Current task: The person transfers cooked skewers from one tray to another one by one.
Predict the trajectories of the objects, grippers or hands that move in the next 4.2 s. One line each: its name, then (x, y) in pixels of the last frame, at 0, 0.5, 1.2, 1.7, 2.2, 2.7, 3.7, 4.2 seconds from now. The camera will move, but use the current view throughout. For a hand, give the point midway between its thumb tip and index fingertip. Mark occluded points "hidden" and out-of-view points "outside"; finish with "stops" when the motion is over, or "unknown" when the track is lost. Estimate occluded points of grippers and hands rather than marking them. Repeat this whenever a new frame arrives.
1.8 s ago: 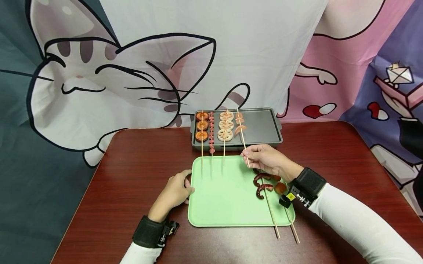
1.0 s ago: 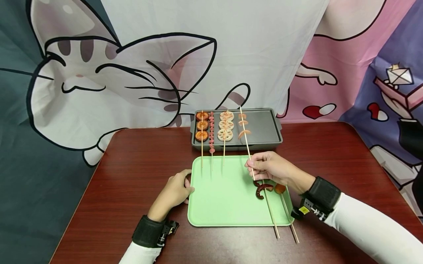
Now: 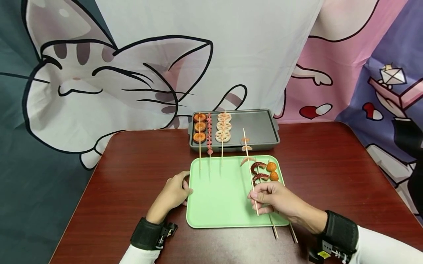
shrimp skewer: (250, 167) (252, 178) (250, 192) stops
right hand: (245, 198) (247, 210) (247, 221) (246, 219) (248, 219) (253, 221) (254, 196) (261, 170)

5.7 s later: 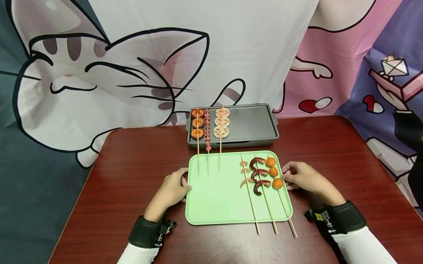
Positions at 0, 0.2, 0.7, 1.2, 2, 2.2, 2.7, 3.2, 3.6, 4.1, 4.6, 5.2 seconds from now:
left hand: (186, 178) (186, 178) (186, 178) (186, 177) (181, 158) (184, 148) (192, 137) (204, 136) (211, 140) (216, 147) (218, 149) (219, 150)

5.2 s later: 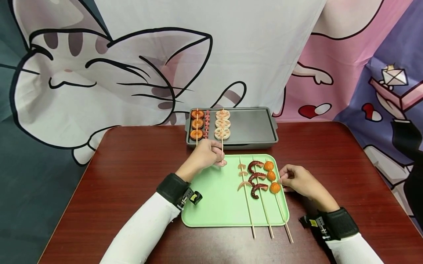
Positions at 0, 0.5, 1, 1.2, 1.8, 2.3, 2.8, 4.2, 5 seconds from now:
lotus root skewer: (222, 136) (223, 135) (223, 138) (223, 141) (224, 148) (224, 159) (225, 172) (227, 195) (229, 196)
left hand: (218, 152) (220, 152) (220, 158) (220, 161) (221, 173) (220, 185) (221, 200) (225, 223) (226, 221)

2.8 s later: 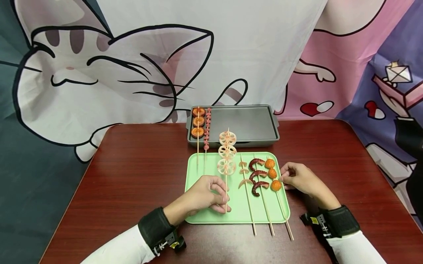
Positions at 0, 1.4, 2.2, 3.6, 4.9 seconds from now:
lotus root skewer: (226, 170) (228, 193) stops
left hand: (222, 198) (226, 220) (227, 218) (206, 180) (203, 148)

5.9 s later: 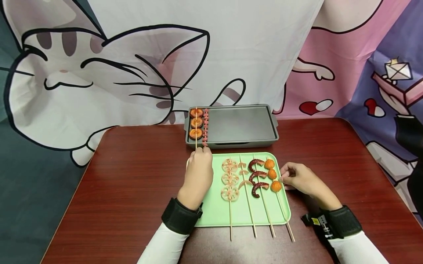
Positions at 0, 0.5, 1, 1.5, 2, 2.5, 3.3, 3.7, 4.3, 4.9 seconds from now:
red meat cube skewer: (206, 136) (207, 136) (207, 137) (212, 131) (217, 136) (218, 141) (218, 165) (217, 173) (214, 186) (213, 196)
left hand: (201, 156) (201, 156) (201, 157) (206, 155) (210, 164) (211, 171) (212, 196) (212, 205) (209, 217) (210, 225)

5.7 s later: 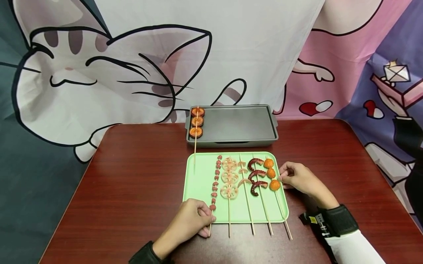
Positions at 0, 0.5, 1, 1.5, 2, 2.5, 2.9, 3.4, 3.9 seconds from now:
left hand: (209, 220) (207, 219) (208, 218) (206, 216) (194, 201) (180, 175) (173, 151) (176, 143) (181, 142)

